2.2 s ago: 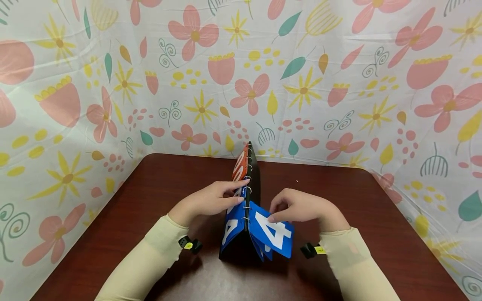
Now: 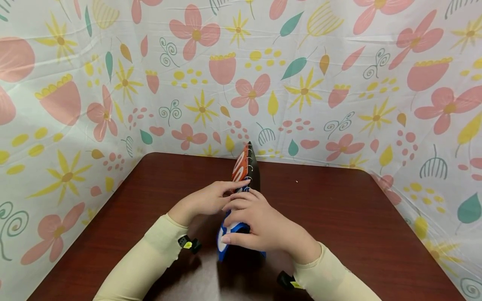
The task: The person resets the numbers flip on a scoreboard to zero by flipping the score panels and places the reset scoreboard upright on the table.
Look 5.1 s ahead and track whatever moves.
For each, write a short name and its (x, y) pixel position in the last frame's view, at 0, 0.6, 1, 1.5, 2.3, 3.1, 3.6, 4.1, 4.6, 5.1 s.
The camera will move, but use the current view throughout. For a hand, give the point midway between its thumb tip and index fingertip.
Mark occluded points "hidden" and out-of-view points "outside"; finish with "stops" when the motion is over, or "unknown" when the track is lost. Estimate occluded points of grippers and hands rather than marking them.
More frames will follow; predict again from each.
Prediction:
right hand: (231, 234) (236, 241) (250, 226) (260, 211) (273, 221) (278, 225) (284, 210) (281, 189) (243, 209) (245, 212)

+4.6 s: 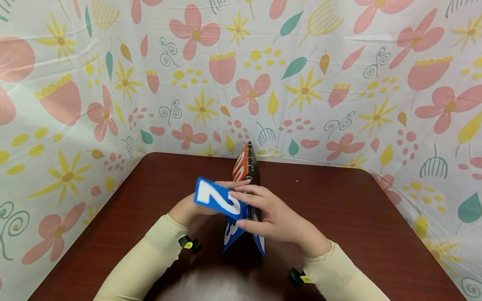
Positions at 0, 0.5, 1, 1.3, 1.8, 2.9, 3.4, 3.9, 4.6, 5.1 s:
right hand: (243, 209) (245, 212) (235, 217) (244, 219) (241, 235) (274, 218) (271, 218) (269, 224) (298, 207) (294, 193)

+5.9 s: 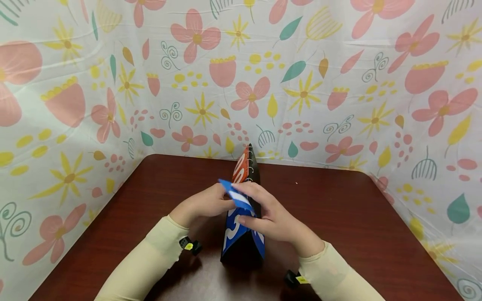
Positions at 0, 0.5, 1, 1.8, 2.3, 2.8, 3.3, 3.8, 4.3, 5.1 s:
left hand: (253, 200) (254, 194) (251, 191) (252, 188) (254, 171) stops
right hand: (244, 203) (238, 226) (234, 240) (245, 226) (267, 218) (263, 231) (274, 228) (302, 199) (264, 190) (242, 230)

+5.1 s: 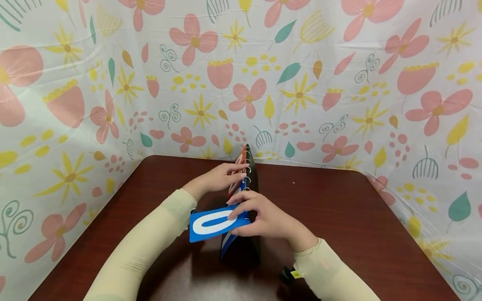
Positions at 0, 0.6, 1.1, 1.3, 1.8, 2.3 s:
left hand: (255, 170) (255, 166) (260, 152) (260, 149) (237, 152) unknown
right hand: (239, 226) (239, 225) (246, 225) (247, 227) (279, 220) unknown

